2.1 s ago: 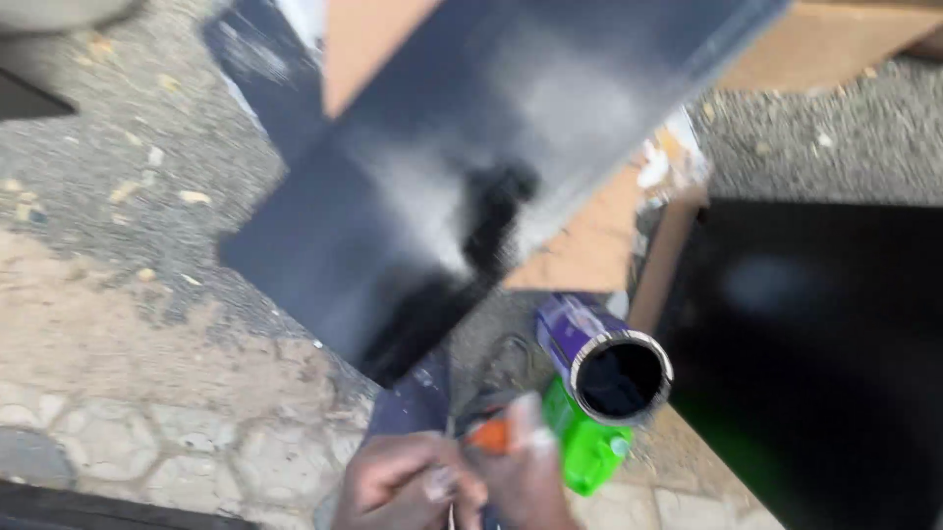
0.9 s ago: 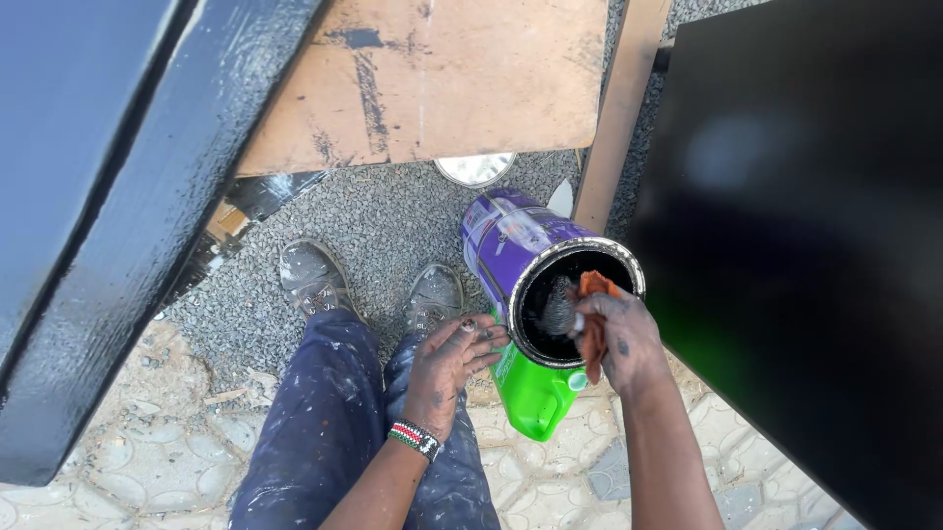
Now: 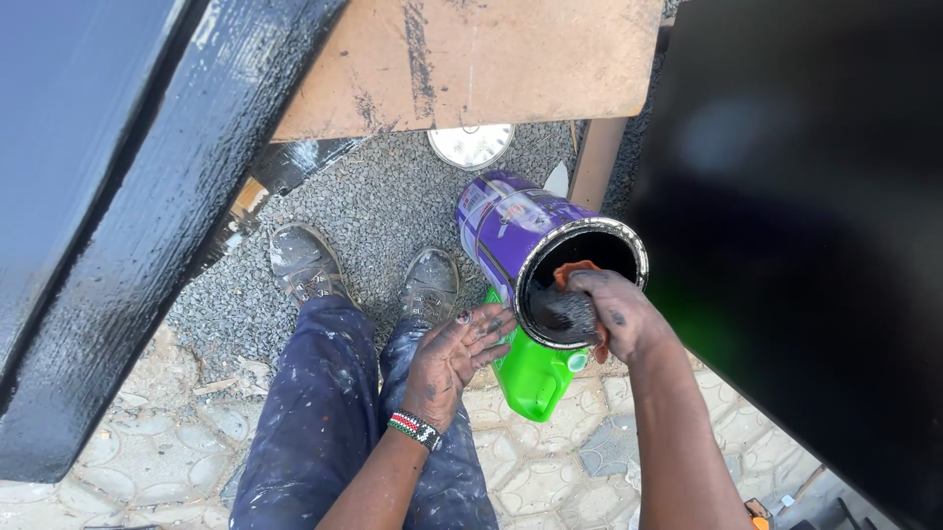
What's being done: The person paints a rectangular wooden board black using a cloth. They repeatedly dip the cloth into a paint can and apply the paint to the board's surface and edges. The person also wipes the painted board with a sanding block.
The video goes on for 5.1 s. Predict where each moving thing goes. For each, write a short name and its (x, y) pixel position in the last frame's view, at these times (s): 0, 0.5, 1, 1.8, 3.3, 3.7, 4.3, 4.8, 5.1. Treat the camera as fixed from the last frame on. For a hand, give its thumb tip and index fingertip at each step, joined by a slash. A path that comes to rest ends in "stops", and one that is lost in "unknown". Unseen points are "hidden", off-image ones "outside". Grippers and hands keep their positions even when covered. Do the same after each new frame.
orange cloth pad with black painted tip: (569, 305) (562, 296) (652, 303) outside hidden outside hidden outside outside
left hand: (467, 316)/(497, 306) (469, 317)/(499, 305) (469, 339)/(503, 322) unknown
right hand: (567, 285)/(563, 289) (567, 275)/(568, 279) (697, 294)/(653, 241) outside unknown

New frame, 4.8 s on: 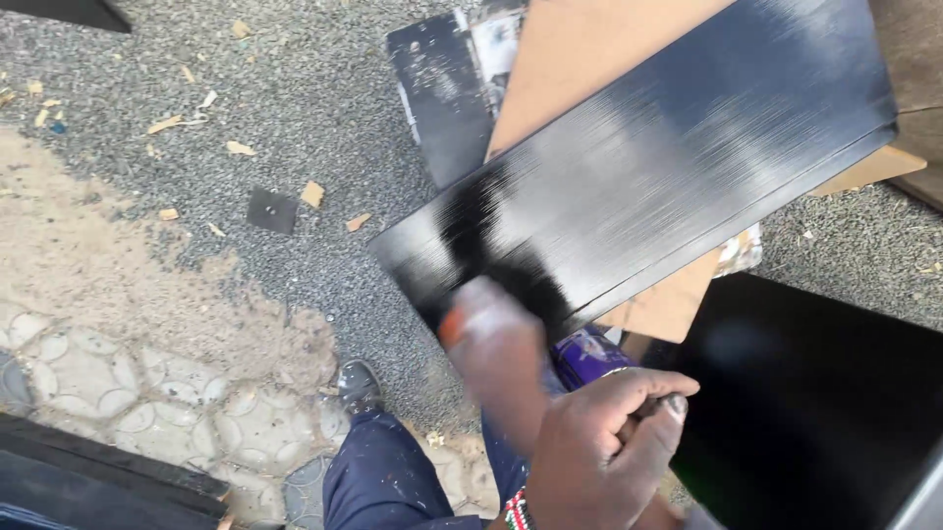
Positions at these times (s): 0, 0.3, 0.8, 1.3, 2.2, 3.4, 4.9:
orange cloth pad with black painted tip: (451, 317) (370, 420) (733, 224) outside (408, 437) (664, 349) outside
glossy black rectangular board: (641, 162) (641, 162) (641, 162) (641, 162) (641, 162) (654, 180) (658, 142)
left hand: (675, 406)/(695, 383) (567, 505)/(588, 479) (694, 457)/(716, 445) (717, 394)/(732, 382) (323, 499)/(347, 471) (583, 127)/(572, 119) outside
right hand: (466, 316)/(474, 289) (367, 419)/(372, 407) (750, 236)/(753, 224) (939, 117)/outside (415, 422)/(425, 425) (685, 354)/(684, 325) outside

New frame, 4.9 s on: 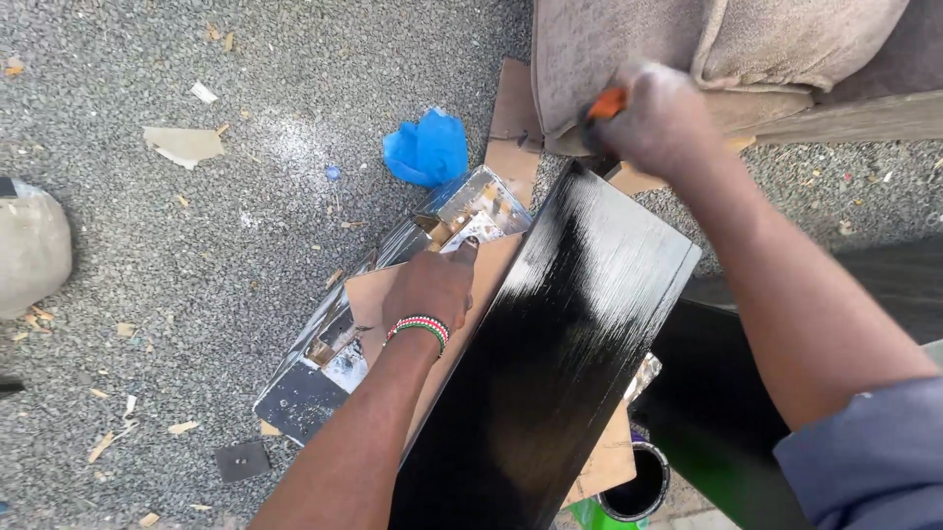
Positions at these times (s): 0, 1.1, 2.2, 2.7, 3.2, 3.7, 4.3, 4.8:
orange cloth pad with black painted tip: (603, 115) (698, 238) (691, 391) (697, 400) (581, 370) outside outside outside
glossy black rectangular board: (538, 368) (538, 368) (548, 380) (554, 384) (451, 457) outside outside outside
left hand: (471, 248)/(467, 302) (472, 233)/(446, 265) (395, 416)/(389, 460) (382, 424)/(387, 462) outside/(340, 512) outside outside outside
right hand: (607, 130)/(615, 124) (716, 232)/(718, 240) (697, 389)/(657, 377) (705, 396)/(681, 389) (592, 365)/(568, 368) outside outside outside

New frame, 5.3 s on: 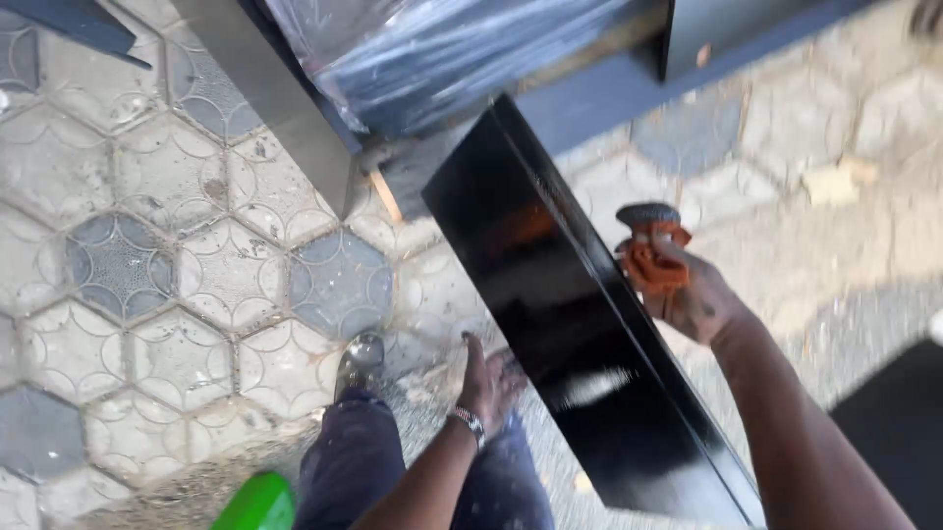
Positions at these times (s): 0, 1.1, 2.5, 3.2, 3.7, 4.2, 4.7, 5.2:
orange cloth pad with black painted tip: (653, 246) (585, 90) (514, 72) (510, 67) (515, 69) (611, 120) (788, 127) (752, 173)
glossy black rectangular board: (589, 331) (605, 147) (555, 116) (537, 115) (544, 120) (578, 176) (659, 90) (745, 60)
left hand: (470, 329)/(521, 340) (546, 239)/(578, 208) (518, 192)/(546, 159) (502, 187)/(525, 159) (507, 188)/(530, 167) (548, 262)/(563, 238) (559, 213)/(555, 200) (633, 90)/(617, 118)
right hand: (663, 229)/(647, 245) (604, 88)/(585, 100) (519, 75)/(512, 67) (511, 73)/(506, 65) (523, 76)/(520, 75) (606, 122)/(592, 113) (790, 126)/(780, 113) (759, 164)/(742, 176)

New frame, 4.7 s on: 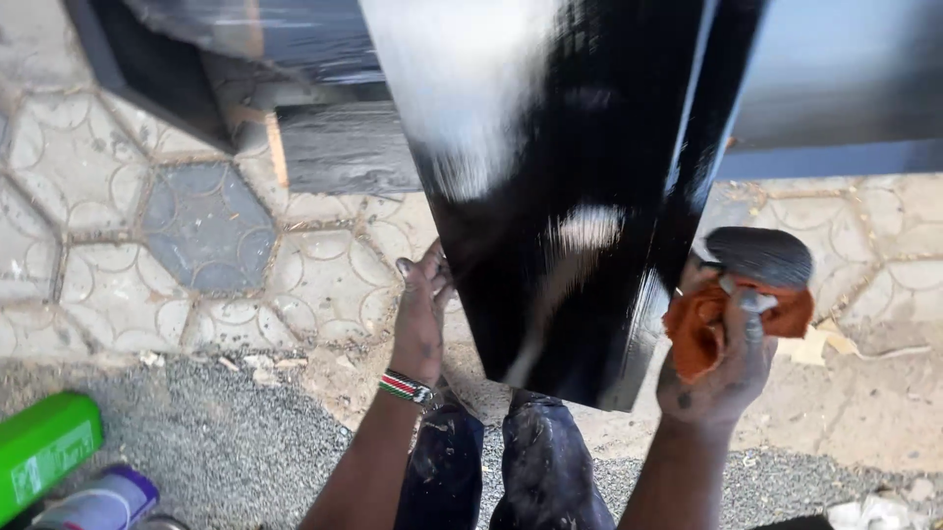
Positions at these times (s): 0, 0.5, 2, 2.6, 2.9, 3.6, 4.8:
orange cloth pad with black painted tip: (741, 294) (678, 323) (487, 181) (508, 191) (526, 203) (939, 337) outside
glossy black rectangular board: (567, 169) (659, 186) (475, 95) (467, 69) (476, 77) stops
dull black rectangular board: (847, 74) (847, 74) (847, 74) (847, 74) (847, 74) (847, 74) outside
left hand: (406, 270)/(438, 242) (516, 153)/(513, 179) (450, 57)/(448, 27) (456, 100)/(429, 42) (415, 164)/(390, 127) (709, 346)/(694, 351) (935, 71)/outside
right hand: (742, 296)/(741, 268) (693, 315)/(663, 323) (505, 183)/(484, 160) (518, 190)/(511, 184) (534, 201)/(523, 191) (902, 340)/(903, 325) outside

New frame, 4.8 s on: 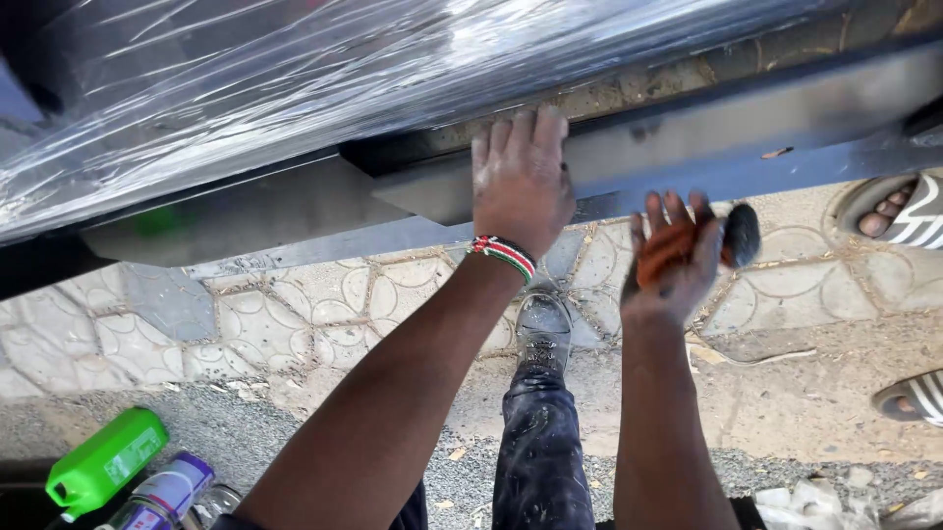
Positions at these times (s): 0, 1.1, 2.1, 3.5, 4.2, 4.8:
orange cloth pad with black painted tip: (697, 246) (541, 494) outside outside outside outside
dull black rectangular board: (663, 144) outside outside outside outside outside
left hand: (559, 180)/(564, 130) outside outside outside outside outside
right hand: (715, 223)/(706, 204) (493, 503)/(490, 460) outside outside outside outside

